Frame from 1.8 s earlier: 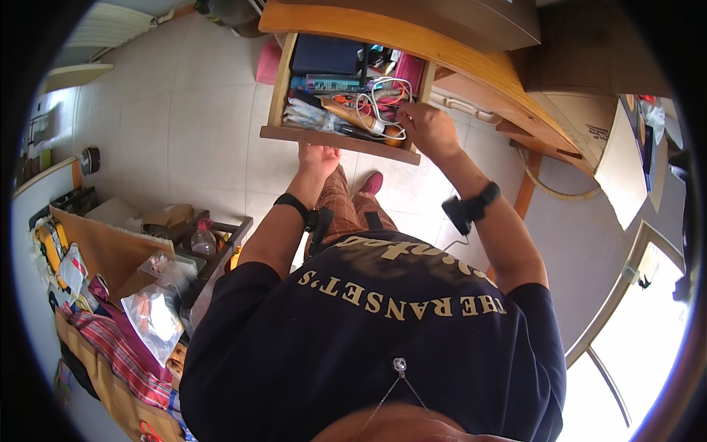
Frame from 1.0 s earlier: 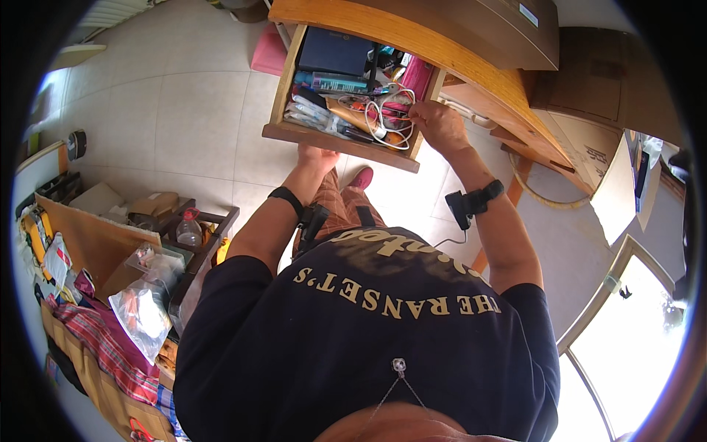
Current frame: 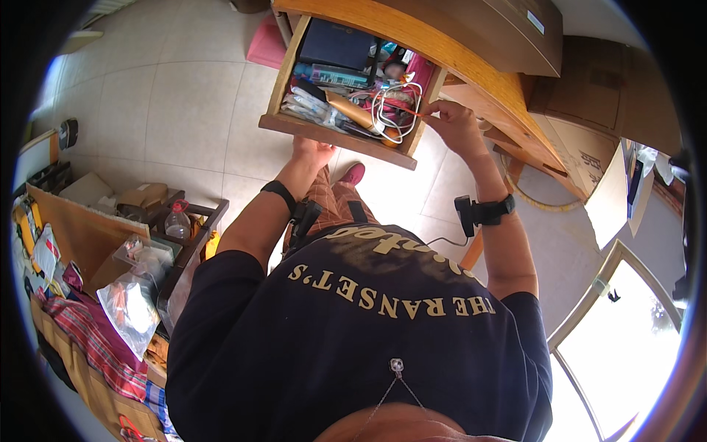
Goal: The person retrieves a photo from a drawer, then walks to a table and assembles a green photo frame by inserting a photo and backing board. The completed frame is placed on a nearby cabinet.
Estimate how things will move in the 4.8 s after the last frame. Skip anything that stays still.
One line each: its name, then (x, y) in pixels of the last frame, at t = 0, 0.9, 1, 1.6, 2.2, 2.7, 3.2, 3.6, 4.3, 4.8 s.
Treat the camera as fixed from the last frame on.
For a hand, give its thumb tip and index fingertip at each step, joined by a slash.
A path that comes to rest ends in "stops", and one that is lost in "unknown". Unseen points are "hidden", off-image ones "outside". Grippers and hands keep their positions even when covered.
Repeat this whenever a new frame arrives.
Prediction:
wooden drawer: (352, 86) (351, 89) (351, 89) (352, 89) (351, 90) (352, 90) (352, 92) (352, 93) (351, 87) (351, 59)
orange cable: (404, 107) (415, 90) (415, 90) (415, 90) (415, 90) (415, 90) (415, 90) (415, 90) (415, 90) hidden
coiled white cable: (394, 110) (386, 105) (386, 105) (394, 93) (394, 93) (394, 93) (394, 93) (394, 93) (394, 93) hidden
tan tube with white cap: (355, 113) (355, 113) (355, 113) (355, 113) (353, 96) (356, 101) (358, 108) (357, 112) (368, 95) hidden
left hand: (306, 115)/(318, 114) (308, 115)/(321, 110) (309, 115)/(321, 110) (310, 115)/(321, 109) (308, 112)/(323, 106) (302, 110)/(324, 101) (300, 113)/(323, 103) (301, 112)/(324, 102) (326, 99)/(331, 97) (336, 52)/(347, 49)
right hand: (426, 117)/(427, 113) (406, 129)/(405, 129) (407, 124)/(406, 125) (408, 122)/(407, 116) (361, 116)/(350, 109) (365, 122)/(357, 119) (374, 129)/(372, 122) (375, 125)/(371, 112) (404, 139)/(401, 126) (417, 166)/(416, 152)

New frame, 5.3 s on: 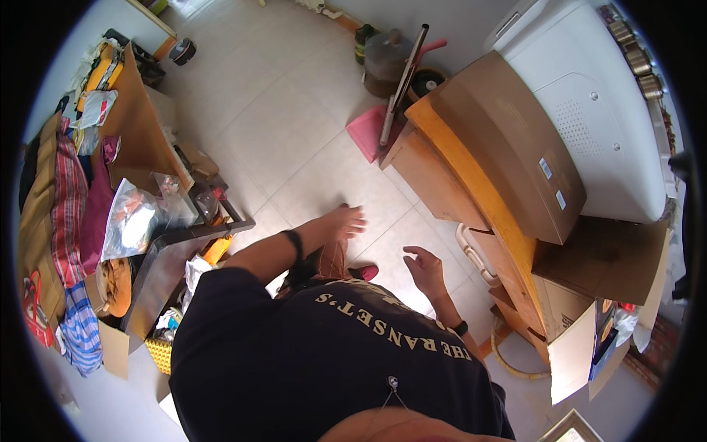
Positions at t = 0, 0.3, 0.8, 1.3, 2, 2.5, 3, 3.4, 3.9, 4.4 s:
left hand: (361, 207)/(366, 216) (292, 199)/(300, 207) (251, 129)/(259, 135) (204, 111)/(210, 118) (177, 69)/(180, 70) (179, 43)/(177, 47) (166, 36)/(167, 39) (163, 10)/(164, 13) (162, 6)/(163, 9) outside
right hand: (407, 259)/(407, 250) (385, 198)/(378, 202) (292, 85)/(287, 94) (260, 13)/(256, 18) outside outside outside outside outside outside

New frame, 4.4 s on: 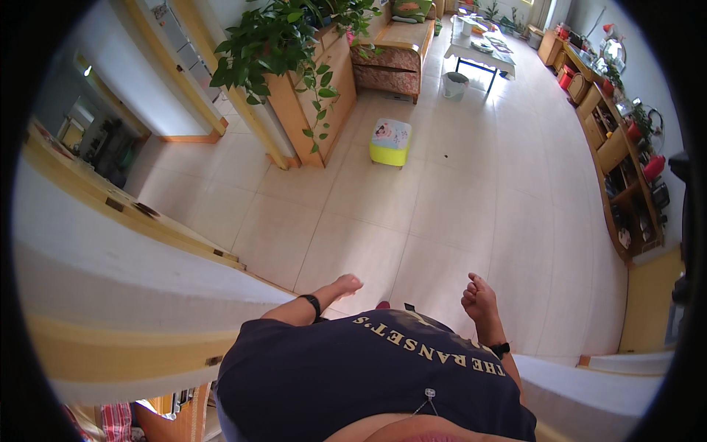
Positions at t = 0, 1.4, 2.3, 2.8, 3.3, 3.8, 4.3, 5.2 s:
small red scrap: hidden hidden (501, 63) (463, 62) (457, 80) hidden hidden hidden
left hand: (362, 285)/(355, 291) (509, 95)/(510, 90) (501, 61)/(502, 61) (464, 62)/(463, 62) (453, 79)/(450, 80) (464, 80)/(462, 82) (469, 79)/(468, 82) (488, 77)/(487, 79)
right hand: (475, 278)/(468, 276) (507, 87)/(497, 87) (504, 64)/(498, 64) (510, 66)/(505, 67) (508, 65)/(505, 68) (506, 60)/(504, 63) (526, 78)/(525, 81) (548, 107)/(547, 108)

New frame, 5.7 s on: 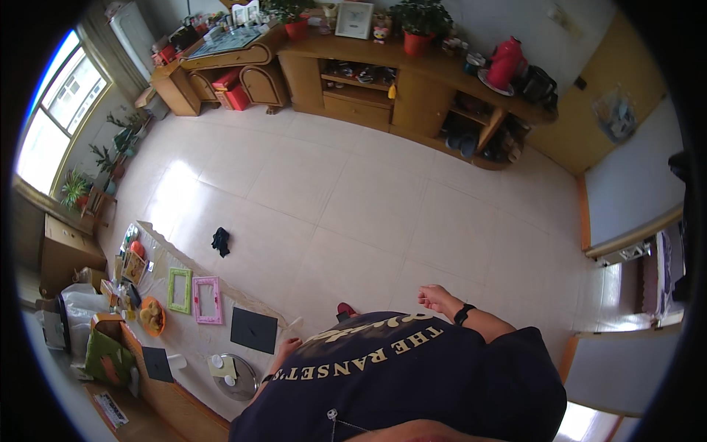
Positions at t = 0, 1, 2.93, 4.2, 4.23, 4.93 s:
left hand: (300, 339)/(300, 338) (289, 300)/(294, 301) (264, 306)/(266, 309) (222, 293)/(227, 295) (225, 296)/(230, 297) (237, 289)/(244, 293)
right hand: (419, 287)/(419, 292) (391, 215)/(391, 217) (284, 188)/(288, 191) (232, 186)/(234, 190) (230, 188)/(233, 191) (184, 225)/(189, 226)

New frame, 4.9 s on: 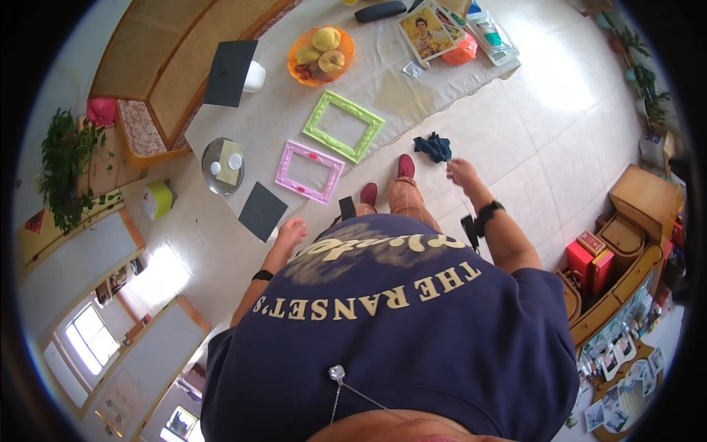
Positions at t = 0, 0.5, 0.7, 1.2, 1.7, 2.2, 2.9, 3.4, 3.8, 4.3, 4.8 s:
green photo frame: (344, 126) (344, 126) (344, 126) (338, 124) (338, 125) (339, 125) (357, 138) (347, 135) (339, 131) (343, 121) (346, 146)
left hand: (303, 224)/(303, 220) (325, 236)/(323, 235) (325, 242)/(324, 240) (314, 249)/(315, 247) (304, 242)/(305, 240) (304, 228)/(304, 225) (313, 204)/(313, 200) (336, 190)/(327, 168) (350, 176)/(349, 158) (322, 150)/(326, 146) (324, 168)/(326, 165)
right hand: (447, 162)/(445, 164) (407, 128)/(409, 129) (384, 131)/(389, 122) (373, 126)/(381, 115) (374, 123)/(380, 114) (370, 126)/(374, 119) (398, 145)/(396, 145) (386, 148)/(385, 147) (369, 143)/(367, 144) (401, 125)/(398, 129) (413, 109)/(412, 115)

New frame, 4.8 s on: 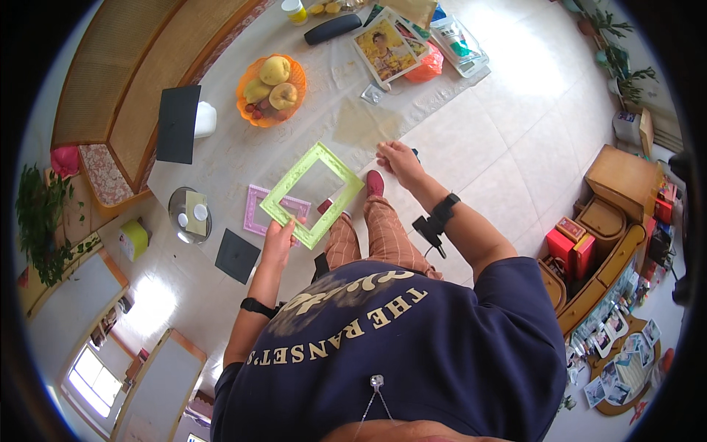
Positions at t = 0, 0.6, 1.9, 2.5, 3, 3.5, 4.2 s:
green photo frame: (313, 194) (315, 199) (313, 190) (316, 187) (314, 188) (314, 188) (301, 178)
stack of photos with yellow portrait: (387, 49) (388, 48) (378, 115) (369, 109) (376, 118) (373, 118) (387, 105)
left hand: (292, 220)/(294, 216) (292, 226)/(296, 224) (291, 211)/(297, 209) (299, 207)/(301, 207) (298, 210)/(300, 210) (299, 213)/(298, 212) (285, 207)/(285, 205)
right hand: (379, 144)/(379, 149) (390, 73)/(393, 70) (403, 118)/(398, 109) (397, 116)/(397, 118) (400, 132)/(401, 138) (395, 134)/(397, 143) (414, 119)/(412, 120)

